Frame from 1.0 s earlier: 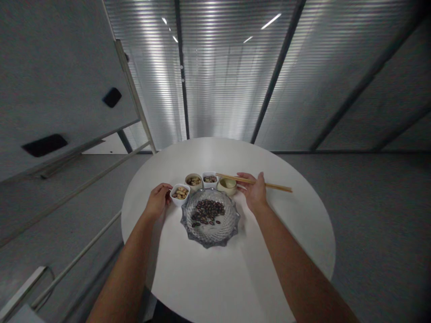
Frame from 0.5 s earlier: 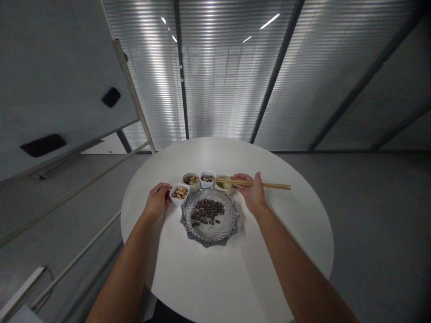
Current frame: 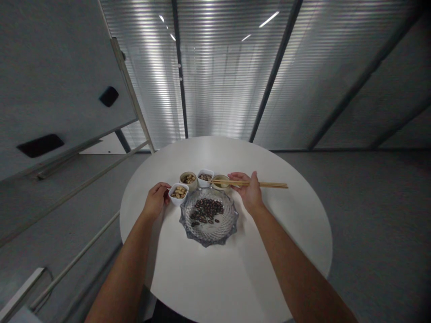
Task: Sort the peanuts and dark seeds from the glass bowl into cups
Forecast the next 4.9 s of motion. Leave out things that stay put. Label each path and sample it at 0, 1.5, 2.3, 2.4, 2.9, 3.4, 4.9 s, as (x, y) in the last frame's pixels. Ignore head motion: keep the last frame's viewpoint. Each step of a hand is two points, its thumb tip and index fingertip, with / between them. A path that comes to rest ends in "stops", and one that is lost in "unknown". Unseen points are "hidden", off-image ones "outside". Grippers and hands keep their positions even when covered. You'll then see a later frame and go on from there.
pair of wooden chopsticks: (250, 183) (249, 192) (250, 193) (250, 194) (267, 187) (266, 187) (245, 196)
right hand: (256, 168)/(234, 176) (232, 183)/(232, 200) (233, 183)/(233, 201) (231, 183)/(233, 201) (256, 169)/(245, 187) (250, 173)/(244, 189) (227, 184)/(227, 199)

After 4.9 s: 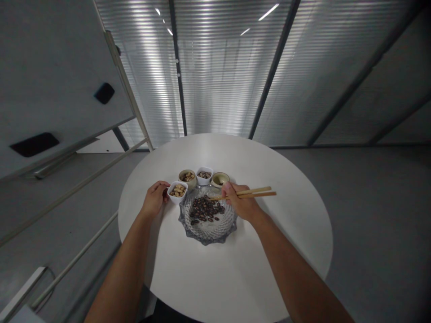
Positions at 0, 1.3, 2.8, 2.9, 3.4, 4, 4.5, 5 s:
pair of wooden chopsticks: (243, 195) (260, 190) (238, 199) (238, 198) (237, 195) (235, 197) (238, 197) (265, 190)
right hand: (224, 183)/(225, 198) (242, 174)/(235, 188) (221, 186)/(221, 200) (221, 185)/(221, 200) (222, 183)/(220, 198) (222, 184)/(218, 199) (221, 182)/(218, 199) (253, 171)/(243, 185)

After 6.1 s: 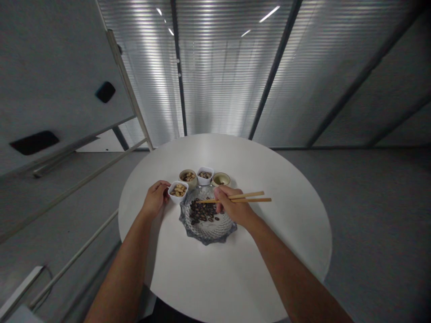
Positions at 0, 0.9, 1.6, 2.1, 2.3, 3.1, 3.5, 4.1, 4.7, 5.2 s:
pair of wooden chopsticks: (234, 199) (234, 199) (235, 199) (239, 199) (235, 201) (265, 192) (267, 190) (239, 199) (234, 203) (233, 209)
right hand: (214, 189)/(218, 204) (217, 188)/(216, 203) (218, 187)/(216, 202) (221, 188)/(220, 202) (218, 189)/(217, 204) (251, 173)/(238, 188) (250, 171)/(241, 185) (220, 189)/(220, 204) (213, 194)/(217, 209) (208, 202)/(218, 214)

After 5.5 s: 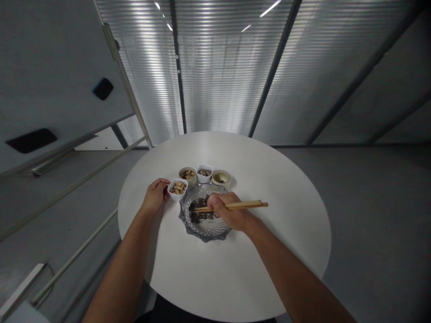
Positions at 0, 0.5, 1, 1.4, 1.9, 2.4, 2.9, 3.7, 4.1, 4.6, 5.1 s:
pair of wooden chopsticks: (231, 206) (252, 194) (266, 191) (256, 193) (253, 191) (251, 190) (264, 191) (254, 192) (244, 197) (257, 193) (266, 192)
right hand: (210, 198)/(213, 213) (236, 179)/(225, 197) (250, 172)/(240, 185) (236, 179)/(231, 195) (232, 183)/(234, 201) (231, 180)/(231, 199) (247, 173)/(240, 186) (232, 181)/(233, 199) (223, 186)/(226, 201) (237, 178)/(231, 194) (249, 172)/(240, 187)

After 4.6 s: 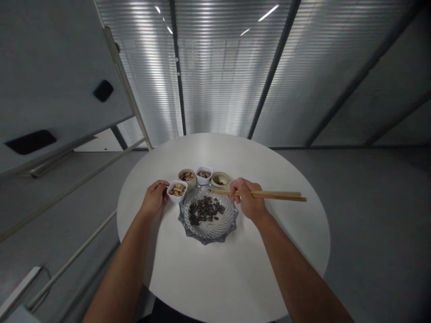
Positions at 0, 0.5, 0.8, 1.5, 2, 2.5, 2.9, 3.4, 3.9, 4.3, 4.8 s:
pair of wooden chopsticks: (257, 194) (267, 192) (261, 191) (242, 196) (247, 193) (264, 191) (260, 192) (240, 195) (239, 197) (241, 196) (238, 198)
right hand: (238, 178)/(232, 195) (250, 172)/(240, 187) (240, 176)/(235, 193) (224, 184)/(224, 201) (231, 179)/(226, 197) (249, 171)/(239, 184) (238, 176)/(233, 191) (228, 180)/(222, 199) (221, 183)/(220, 200) stops

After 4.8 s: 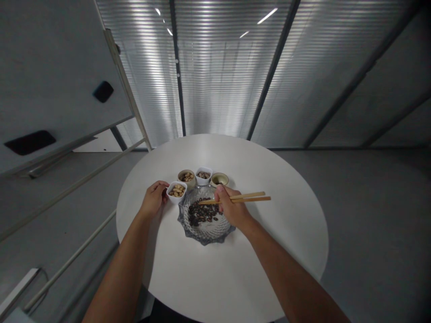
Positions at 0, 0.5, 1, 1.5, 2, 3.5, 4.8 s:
pair of wooden chopsticks: (234, 199) (233, 199) (255, 192) (265, 191) (244, 195) (262, 193) (239, 203)
right hand: (219, 185)/(218, 202) (217, 186)/(217, 202) (244, 172)/(234, 189) (252, 171)/(243, 185) (225, 183)/(225, 198) (249, 173)/(238, 186) (215, 193)/(223, 206)

